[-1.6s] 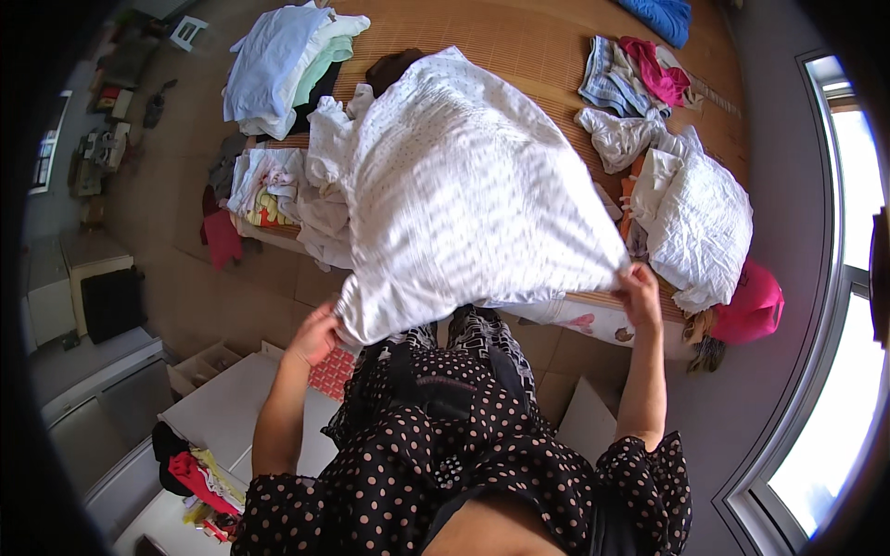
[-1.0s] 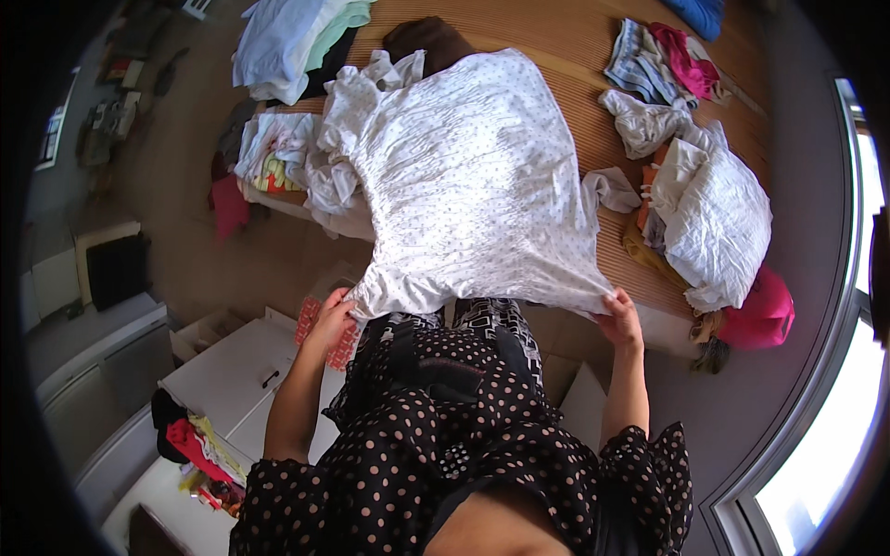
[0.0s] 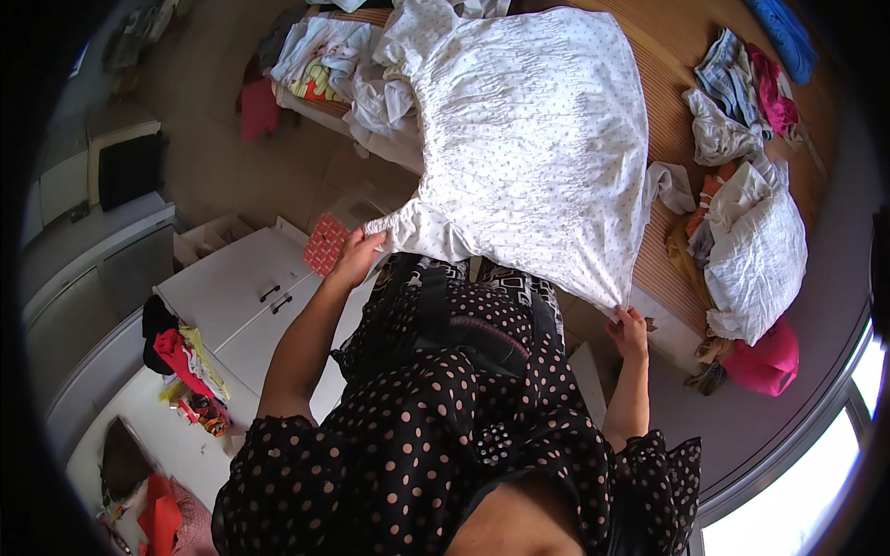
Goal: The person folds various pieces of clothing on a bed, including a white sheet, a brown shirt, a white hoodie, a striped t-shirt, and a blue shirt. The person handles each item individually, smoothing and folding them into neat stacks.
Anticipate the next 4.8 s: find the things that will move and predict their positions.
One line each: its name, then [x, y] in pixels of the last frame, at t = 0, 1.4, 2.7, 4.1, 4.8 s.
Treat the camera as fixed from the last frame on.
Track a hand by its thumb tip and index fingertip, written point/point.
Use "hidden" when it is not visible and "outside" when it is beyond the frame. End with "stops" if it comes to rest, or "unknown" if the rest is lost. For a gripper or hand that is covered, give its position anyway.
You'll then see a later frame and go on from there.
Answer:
white floral-print blouse: [528, 146] [529, 136] [520, 118] [518, 136] [523, 140]
left hand: [383, 234]/[389, 225] [408, 214]/[415, 208] [426, 192]/[430, 168] [416, 191]/[436, 168] [425, 166]/[422, 166]
right hand: [620, 307]/[618, 310] [445, 208]/[449, 198] [441, 194]/[452, 180] [536, 258]/[530, 249] [539, 251]/[533, 257]

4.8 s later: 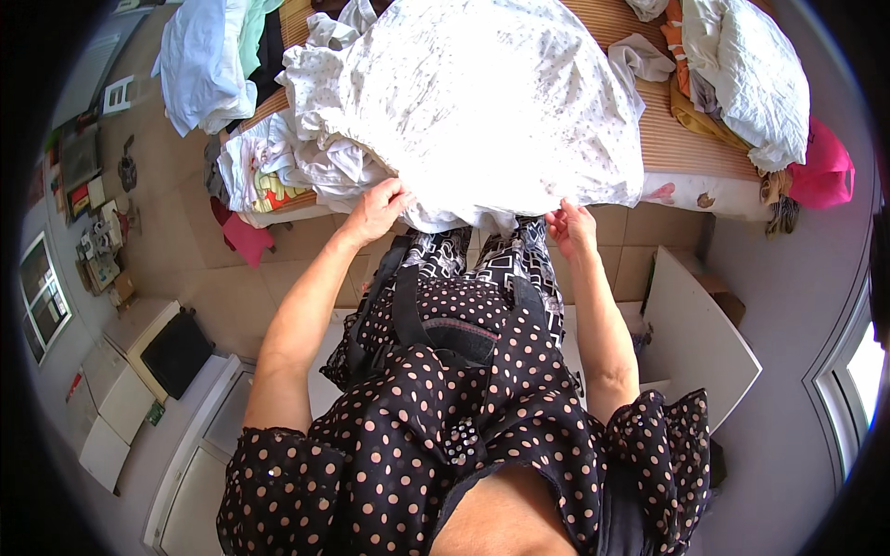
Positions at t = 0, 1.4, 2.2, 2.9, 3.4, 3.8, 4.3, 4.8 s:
white floral-print blouse: [480, 111] [472, 118] [485, 103] [423, 51] [435, 58] [432, 49] [523, 131] [502, 110]
left hand: [411, 196]/[409, 198] [412, 214]/[411, 210] [426, 273]/[430, 260] [280, 174]/[294, 149] [409, 160]/[381, 154] [376, 143]/[375, 140] [451, 232]/[443, 219] [422, 154]/[411, 142]
right hand: [566, 199]/[564, 208] [552, 288]/[539, 273] [622, 214]/[625, 215] outside [591, 27]/[593, 33] outside [686, 147]/[692, 139] [482, 128]/[481, 123]

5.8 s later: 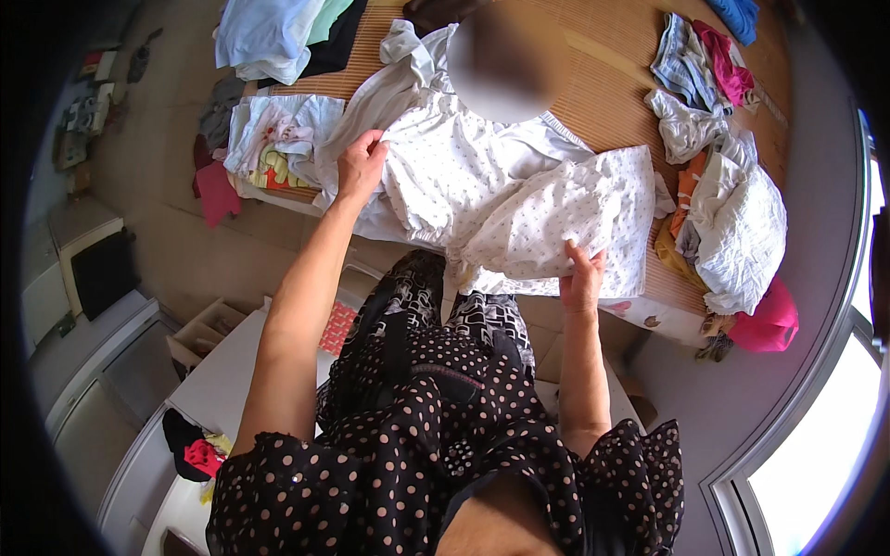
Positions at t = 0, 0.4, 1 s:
left hand: [385, 144]/[384, 139] [406, 244]/[408, 241] [445, 250]/[444, 254]
right hand: [570, 244]/[587, 225] [586, 258]/[598, 245] [555, 261]/[566, 246]

